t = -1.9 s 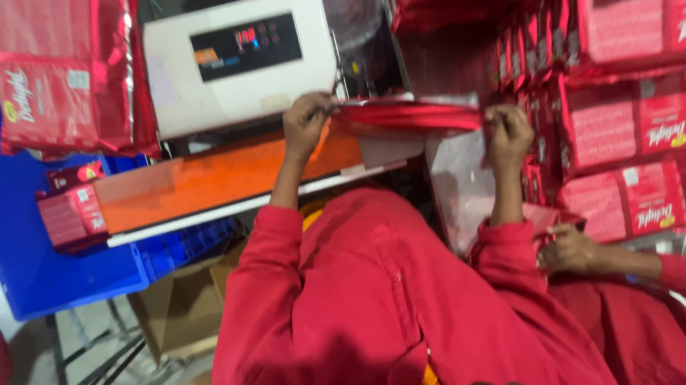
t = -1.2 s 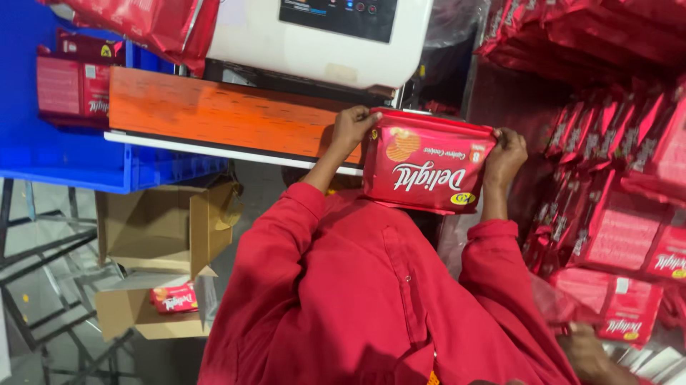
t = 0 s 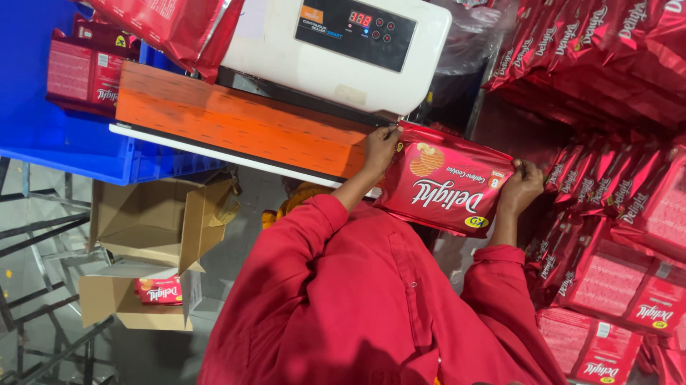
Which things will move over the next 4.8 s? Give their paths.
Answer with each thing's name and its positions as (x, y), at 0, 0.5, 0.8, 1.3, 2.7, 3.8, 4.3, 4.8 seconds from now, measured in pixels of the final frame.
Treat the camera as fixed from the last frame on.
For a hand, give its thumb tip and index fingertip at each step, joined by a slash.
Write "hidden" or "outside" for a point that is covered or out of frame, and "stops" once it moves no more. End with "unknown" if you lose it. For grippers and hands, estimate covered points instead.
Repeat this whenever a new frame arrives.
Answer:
red Delight cookie packet: (445, 182) (440, 171) (408, 167) (343, 150) (85, 97) stops
red Delight cookie packet: hidden hidden hidden hidden (545, 247) (440, 190) (465, 207) (464, 193)
left hand: (403, 125)/(406, 128) (392, 122)/(383, 136) (356, 111)/(351, 118) (280, 91)/(285, 97) (354, 152)/(361, 148) (407, 168)/(415, 161) (407, 179)/(410, 173) (401, 152)/(409, 151)
right hand: (519, 164)/(519, 157) (520, 147)/(518, 135) (487, 139)/(487, 134) (422, 115)/(427, 112) (563, 273)/(565, 268) (467, 196)/(468, 193) (531, 229)/(536, 224) (537, 222)/(548, 215)

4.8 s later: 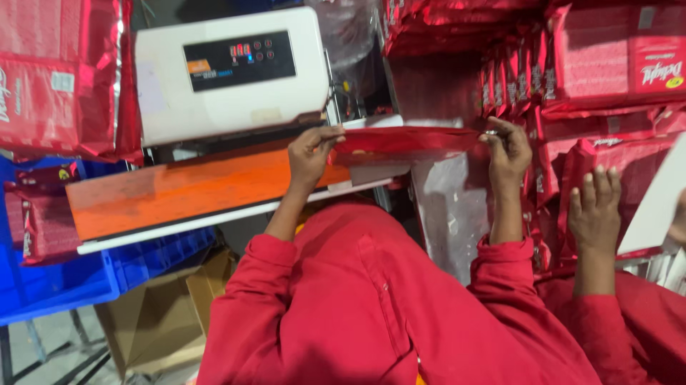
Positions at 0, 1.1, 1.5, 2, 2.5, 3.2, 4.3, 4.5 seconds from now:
red Delight cookie packet: (409, 143) (373, 159) (380, 148) (373, 143) (316, 156) (218, 193) (16, 243) (16, 243)
red Delight cookie packet: hidden (571, 197) (571, 197) (571, 197) (571, 197) hidden (496, 238) (458, 209)
left hand: (335, 136)/(340, 131) (332, 128)/(334, 133) (334, 121)/(341, 122) (326, 124)/(329, 138) (265, 130)/(267, 142) (226, 195)/(225, 187) (369, 190)/(373, 178) (386, 247)/(404, 206)
right hand: (488, 137)/(491, 125) (444, 107)/(439, 102) (455, 103)/(452, 100) (452, 93)/(449, 88) (395, 93)/(393, 93) (381, 135)/(394, 128) (523, 241)/(528, 241) (489, 205)/(494, 206)

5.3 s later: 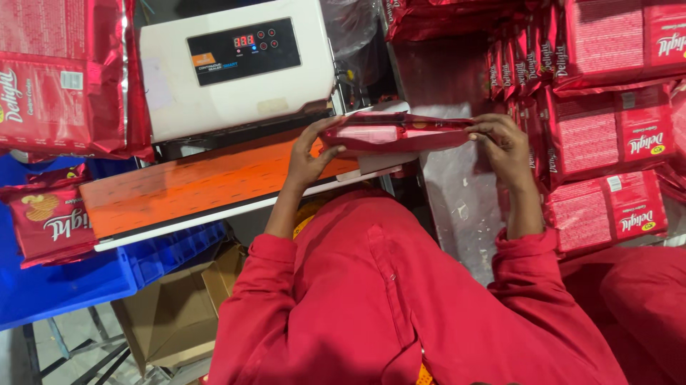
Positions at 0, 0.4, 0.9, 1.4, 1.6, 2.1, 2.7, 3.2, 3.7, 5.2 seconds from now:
red Delight cookie packet: (399, 134) (410, 132) (405, 133) (403, 138) (401, 139) (384, 155) (393, 148) (406, 140) (407, 129) (254, 180)
left hand: (342, 151)/(335, 123) (326, 129)/(331, 123) (326, 116)/(333, 108) (333, 125)/(334, 120) (328, 123)/(334, 116) (328, 121)/(328, 120) (337, 119)/(339, 121) (344, 113)/(352, 111) (344, 105)/(348, 119) (272, 173)/(270, 169)
right hand: (473, 137)/(471, 129) (492, 134)/(494, 127) (490, 128)/(487, 129) (481, 130)/(481, 129) (488, 132)/(483, 130) (457, 104)/(448, 98) (454, 97)/(447, 93) (467, 95)/(462, 88) (464, 79)/(461, 76) (376, 105)/(385, 100)

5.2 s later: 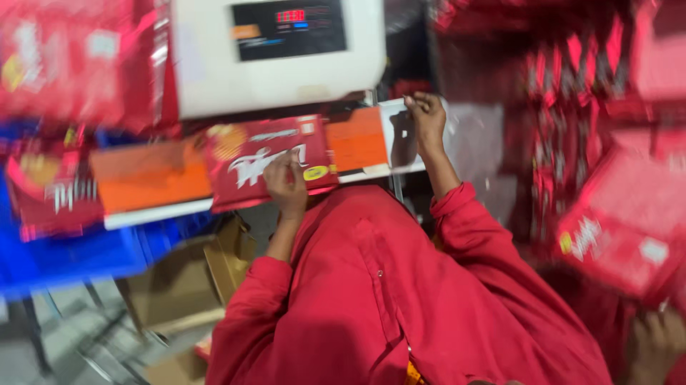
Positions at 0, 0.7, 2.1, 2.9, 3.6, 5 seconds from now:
red Delight cookie packet: (270, 160) (77, 183) stops
red Delight cookie packet: (622, 225) (570, 259) (423, 154) (467, 147) (491, 163) (438, 137)
left hand: (294, 159)/(293, 154) (373, 125)/(376, 123) (386, 143)/(387, 105) (358, 122)/(361, 117) (358, 145)/(358, 143) (368, 101)/(371, 102)
right hand: (406, 96)/(415, 91) (516, 253)/(559, 258) (496, 145)/(516, 123) (516, 128)/(518, 129) (546, 155)/(543, 155) (496, 95)/(493, 90)

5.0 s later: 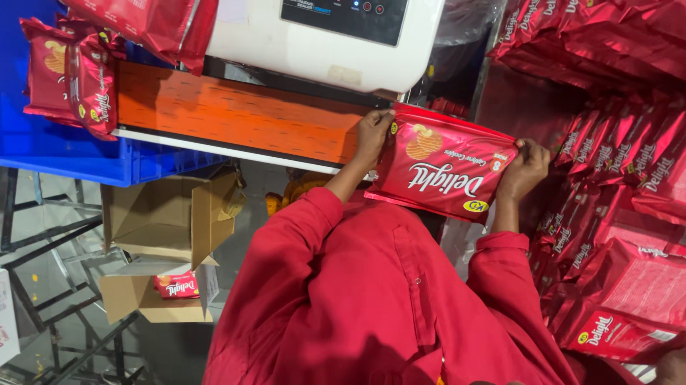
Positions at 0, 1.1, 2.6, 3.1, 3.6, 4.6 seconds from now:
red Delight cookie packet: (445, 166) (368, 140) (167, 92) (86, 73) (61, 86) (112, 139)
left hand: (395, 106)/(399, 107) (303, 84)/(299, 94) (138, 102)/(123, 115) (49, 75)/(38, 79) (38, 106)/(32, 97) (90, 157)/(97, 139)
right hand: (524, 146)/(522, 140) (446, 103)/(445, 102) (270, 295)/(276, 289) unknown

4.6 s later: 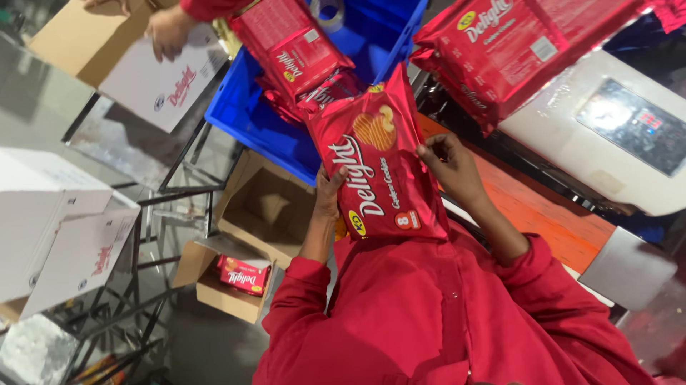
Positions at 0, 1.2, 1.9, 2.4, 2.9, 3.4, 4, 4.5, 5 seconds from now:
red Delight cookie packet: (375, 163) (314, 61) (392, 90) stops
left hand: (343, 167)/(343, 152) (298, 64)/(257, 67) (611, 143)/(610, 103) (624, 201)/(630, 167) (623, 220)/(640, 191) (620, 225)/(650, 201) (620, 239)/(645, 214) (662, 275)/outside (610, 263)/(640, 240)
right hand: (427, 146)/(431, 144) (603, 232)/(594, 235) outside unknown

